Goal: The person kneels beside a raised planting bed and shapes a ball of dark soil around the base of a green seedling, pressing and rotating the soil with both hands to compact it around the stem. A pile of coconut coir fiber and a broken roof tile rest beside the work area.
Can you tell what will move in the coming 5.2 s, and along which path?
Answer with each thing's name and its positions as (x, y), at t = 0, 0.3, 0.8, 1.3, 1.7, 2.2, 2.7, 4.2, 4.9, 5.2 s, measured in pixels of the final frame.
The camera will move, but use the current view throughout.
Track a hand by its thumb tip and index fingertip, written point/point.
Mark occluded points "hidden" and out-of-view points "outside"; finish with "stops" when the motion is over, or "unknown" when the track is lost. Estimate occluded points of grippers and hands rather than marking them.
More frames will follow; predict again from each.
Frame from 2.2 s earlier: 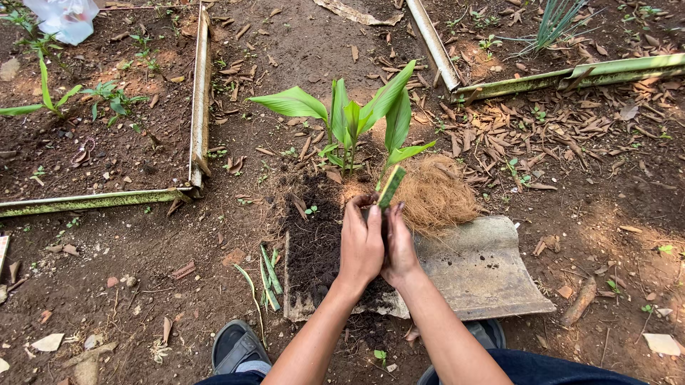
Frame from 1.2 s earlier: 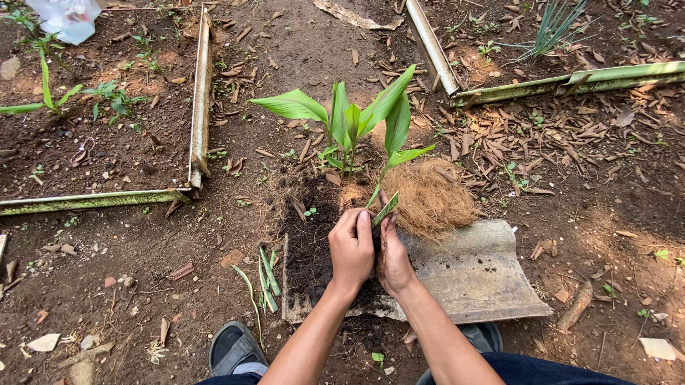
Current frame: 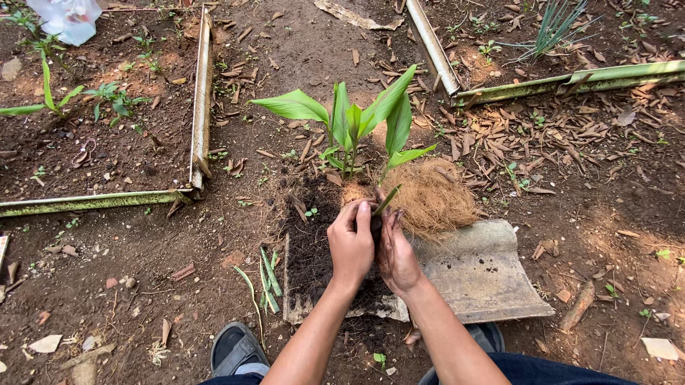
dark soil ball with green leaf cutting: (376, 225) (373, 229) (387, 224) (364, 215) (376, 224) (374, 226) (373, 228) (370, 238) (373, 242) (386, 235)
left hand: (364, 204)/(368, 203) (358, 211)/(368, 215) (375, 210)/(377, 206) (345, 195)/(357, 198) (362, 208)/(368, 209) (360, 212)/(366, 218) (364, 203)/(377, 209) (365, 211)/(373, 220) (367, 224)/(375, 233) (367, 214)/(386, 215)
right hand: (394, 214)/(376, 193) (391, 217)/(375, 194) (420, 207)/(383, 202) (406, 206)/(375, 191) (393, 216)/(368, 204) (385, 217)/(365, 204) (389, 225)/(376, 191) (388, 217)/(374, 199) (385, 216)/(376, 203) (401, 204)/(383, 202)

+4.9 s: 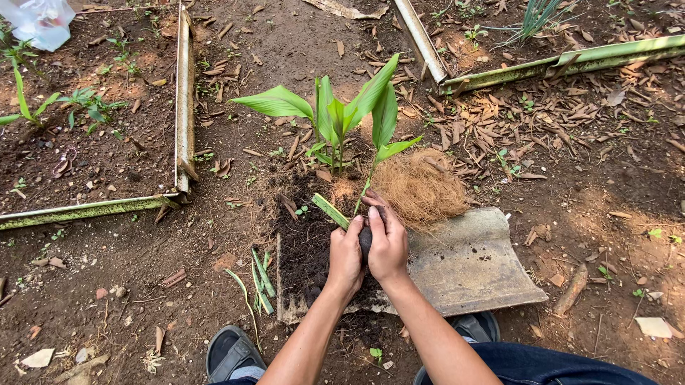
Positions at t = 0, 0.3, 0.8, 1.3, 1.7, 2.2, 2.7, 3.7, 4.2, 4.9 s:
dark soil ball with green leaf cutting: (365, 237) (378, 229) (363, 223) (374, 238) (375, 243) (366, 219) (373, 225) (376, 223) (382, 228) (376, 242)
left hand: (358, 219)/(367, 228) (357, 210)/(377, 209) (339, 205)/(354, 206) (367, 232)/(370, 219) (368, 237)/(370, 226) (350, 207)/(354, 195) (385, 228)/(385, 215) (366, 216)/(363, 200) (369, 217)/(377, 209) (364, 234)/(369, 225)
right hand: (376, 210)/(366, 198) (392, 198)/(373, 196) (388, 200)/(354, 199) (384, 205)/(362, 214) (378, 208)/(362, 210) (397, 200)/(368, 198) (388, 201)/(351, 207) (392, 209)/(366, 205) (401, 201)/(366, 206) (375, 218)/(360, 217)

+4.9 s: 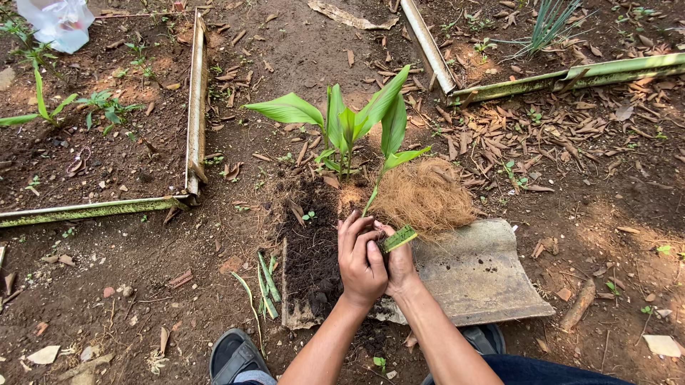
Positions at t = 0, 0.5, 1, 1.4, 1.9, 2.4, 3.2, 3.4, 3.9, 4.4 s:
dark soil ball with green leaf cutting: (382, 250) (374, 230) (380, 236) (378, 249) (383, 242) (370, 228) (386, 236) (384, 236) (370, 230) (377, 236)
left hand: (371, 242)/(376, 233) (353, 218)/(359, 209) (392, 237)/(391, 222) (386, 257)/(389, 238) (384, 242)/(387, 228) (370, 212)/(361, 201) (386, 235)/(382, 224) (381, 234)/(378, 220) (367, 215)/(362, 216) (377, 221)/(366, 216)
right hand: (381, 226)/(366, 224) (401, 218)/(372, 214) (401, 211)/(372, 220) (389, 219)/(375, 226) (393, 213)/(374, 221) (402, 209)/(378, 209) (396, 223)/(380, 221) (391, 223)/(374, 224) (399, 212)/(375, 211) (397, 217)/(372, 216)

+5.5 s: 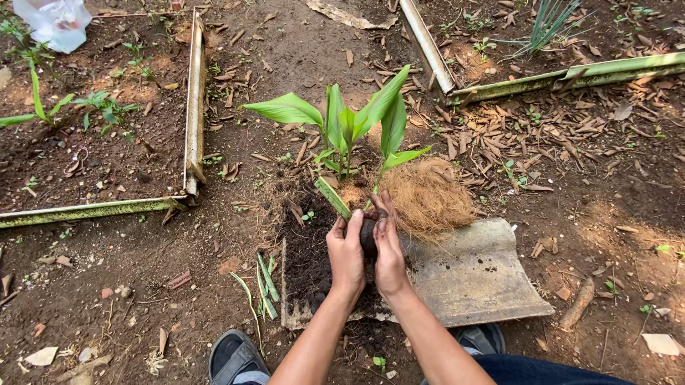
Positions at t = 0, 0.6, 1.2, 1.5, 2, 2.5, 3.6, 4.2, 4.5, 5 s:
dark soil ball with green leaf cutting: (367, 233) (369, 239) (366, 239) (370, 236) (364, 226) (378, 241) (381, 237) (384, 252) (386, 258) (385, 246)
left hand: (357, 213)/(366, 215) (363, 221)/(372, 223) (346, 219)/(370, 229) (354, 219)/(375, 234) (338, 210)/(362, 211) (367, 220)/(381, 222) (367, 219)/(377, 217) (371, 238)/(379, 235) (375, 246)/(381, 239) (378, 234)/(381, 216)
right hand: (383, 220)/(375, 197) (374, 220)/(364, 205) (385, 219)/(376, 203) (384, 217)/(366, 216) (398, 215)/(367, 199) (417, 209)/(376, 197) (415, 213)/(380, 200) (396, 217)/(360, 211) (399, 217)/(363, 209) (418, 212)/(371, 203)

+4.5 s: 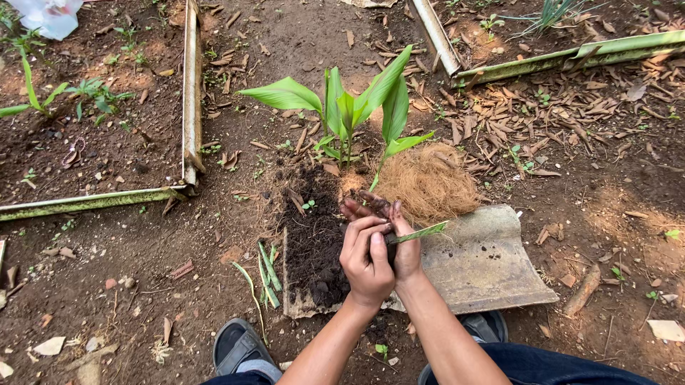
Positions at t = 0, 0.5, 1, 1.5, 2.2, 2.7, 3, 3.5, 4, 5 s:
dark soil ball with green leaf cutting: (387, 246) (386, 234) (374, 244) (373, 231) (356, 230) (358, 228) (360, 228) (357, 238) (360, 235) (372, 228)
left hand: (377, 234)/(383, 227) (380, 223)/(383, 204) (362, 232)/(371, 224) (354, 217)/(363, 210) (332, 212)/(337, 192) (329, 207)/(341, 192) (312, 210)/(346, 199) (312, 222)/(354, 215) (337, 219)/(364, 215) (371, 213)/(361, 193)
right hand: (401, 205)/(364, 196) (420, 200)/(372, 190) (379, 208)/(353, 206) (394, 202)/(369, 192) (382, 201)/(353, 187) (380, 196)/(357, 199) (400, 194)/(365, 182) (389, 202)/(350, 197) (384, 204)/(352, 208) (386, 202)/(362, 203)

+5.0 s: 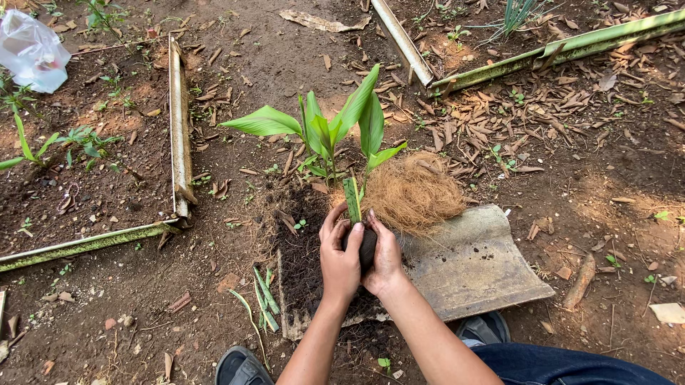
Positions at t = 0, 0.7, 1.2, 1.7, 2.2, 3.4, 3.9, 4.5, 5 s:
dark soil ball with green leaf cutting: (363, 242) (366, 243) (365, 240) (353, 244) (344, 250) (367, 245) (369, 245) (360, 243) (366, 236)
left hand: (358, 228)/(348, 209) (361, 231)/(354, 214) (360, 226)/(346, 216) (344, 224)/(351, 224) (301, 234)/(339, 226) (361, 234)/(364, 223) (364, 231)/(369, 221) (323, 228)/(353, 221) (337, 225)/(360, 215)
right hand: (374, 215)/(350, 218) (377, 213)/(361, 219) (387, 213)/(363, 216) (380, 217)/(360, 202) (379, 228)/(357, 200) (396, 208)/(356, 205) (396, 204)/(356, 205) (396, 209)/(359, 209) (398, 212)/(361, 206)

